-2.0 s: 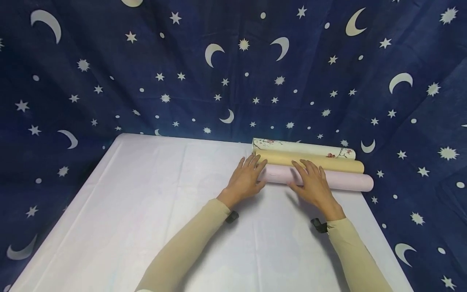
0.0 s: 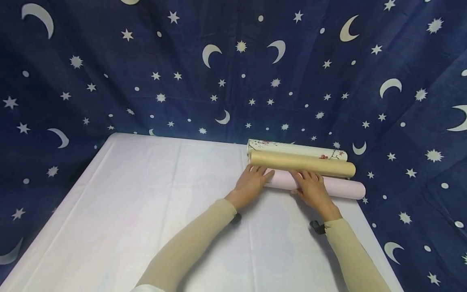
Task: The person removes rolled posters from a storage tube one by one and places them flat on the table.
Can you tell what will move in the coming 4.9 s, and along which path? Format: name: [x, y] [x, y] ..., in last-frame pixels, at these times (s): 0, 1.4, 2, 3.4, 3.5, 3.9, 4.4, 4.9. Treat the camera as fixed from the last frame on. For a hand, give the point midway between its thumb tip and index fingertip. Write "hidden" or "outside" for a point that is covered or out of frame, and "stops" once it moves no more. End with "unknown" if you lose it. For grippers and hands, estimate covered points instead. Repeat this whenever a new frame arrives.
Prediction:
pink tube: [308, 183] [266, 185] [261, 187] stops
left hand: [271, 176] [223, 185] [217, 187] [199, 184] [200, 184] [200, 184] [200, 187] [193, 186]
right hand: [292, 181] [249, 186] [245, 187] [219, 185] stops

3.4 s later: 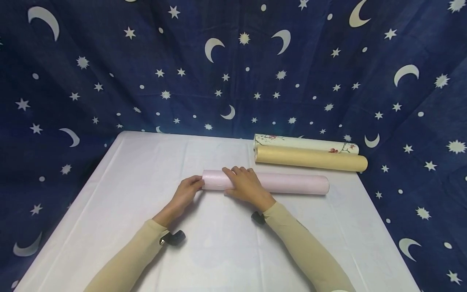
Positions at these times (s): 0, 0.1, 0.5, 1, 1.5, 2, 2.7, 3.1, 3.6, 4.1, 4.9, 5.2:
pink tube: [266, 182] [266, 183] [266, 183] [266, 184] [265, 184] [266, 185] [273, 183] [276, 183] [282, 183] [287, 185] [296, 186] [300, 186]
left hand: [205, 180] [205, 181] [206, 181] [205, 183] [199, 182] [200, 180] [198, 178] [195, 177] [193, 177] [189, 176] [185, 174] [185, 174]
right hand: [224, 181] [225, 182] [225, 183] [225, 184] [225, 184] [226, 185] [231, 183] [235, 183] [240, 183] [245, 184] [255, 184] [259, 184]

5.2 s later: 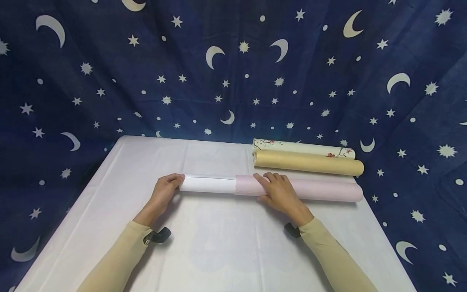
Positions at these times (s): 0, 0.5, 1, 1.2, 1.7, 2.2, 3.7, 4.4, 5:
pink tube: [298, 189] [303, 189] [309, 188] [312, 187] [317, 189] [320, 188] [316, 178] stops
glossy photo poster: [209, 184] [210, 183] [212, 182] [213, 181] [213, 179] [209, 178] [228, 184] [239, 190] [240, 191]
left hand: [185, 177] [182, 176] [180, 174] [178, 173] [171, 172] [161, 172] [182, 168] [199, 167] [197, 167]
right hand: [258, 187] [263, 186] [269, 185] [272, 184] [277, 184] [282, 182] [274, 169] [255, 186] [260, 183]

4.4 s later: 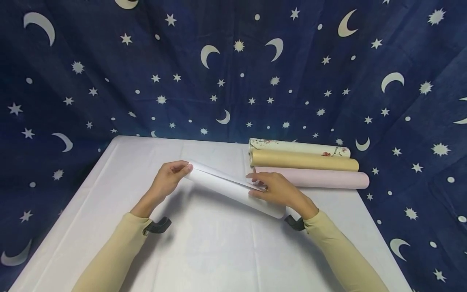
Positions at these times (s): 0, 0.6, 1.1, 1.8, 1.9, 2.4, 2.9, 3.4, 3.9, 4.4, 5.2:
glossy photo poster: [235, 190] [236, 191] [233, 186] [235, 162] [234, 160] [230, 160] [230, 164] stops
left hand: [194, 167] [192, 167] [187, 156] [206, 159] [211, 160] [208, 159] [200, 159] [199, 164] [197, 167] [197, 169] [193, 168]
right hand: [250, 186] [255, 182] [258, 180] [260, 167] [259, 165] [257, 166] [261, 166] [259, 168] [263, 168] stops

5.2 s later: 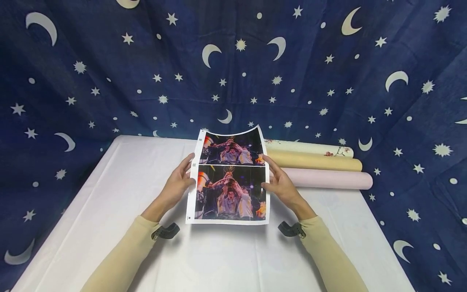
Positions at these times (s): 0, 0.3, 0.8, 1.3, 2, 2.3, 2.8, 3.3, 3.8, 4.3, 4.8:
glossy photo poster: [230, 166] [225, 165] [209, 163] [189, 161] [166, 161] [156, 162] [151, 163] [147, 167] stops
left hand: [195, 168] [191, 166] [175, 164] [157, 164] [135, 162] [127, 164] [120, 164] [119, 159] [116, 149] [136, 147] [156, 154]
right hand: [264, 171] [258, 170] [241, 168] [222, 166] [196, 165] [187, 164] [184, 166] [188, 162] [194, 158] [205, 160] [226, 164]

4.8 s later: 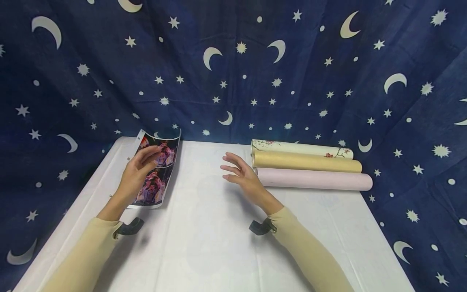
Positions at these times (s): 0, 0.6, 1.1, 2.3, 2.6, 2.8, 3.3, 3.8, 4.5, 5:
left hand: [157, 154] [185, 160] [212, 162] [250, 155] [255, 155] [257, 155] [262, 146] [266, 143] [253, 145] [245, 155]
right hand: [226, 165] [250, 167] [273, 164] [288, 156] [286, 156] [285, 155] [287, 153] [294, 154] [285, 153] [280, 163]

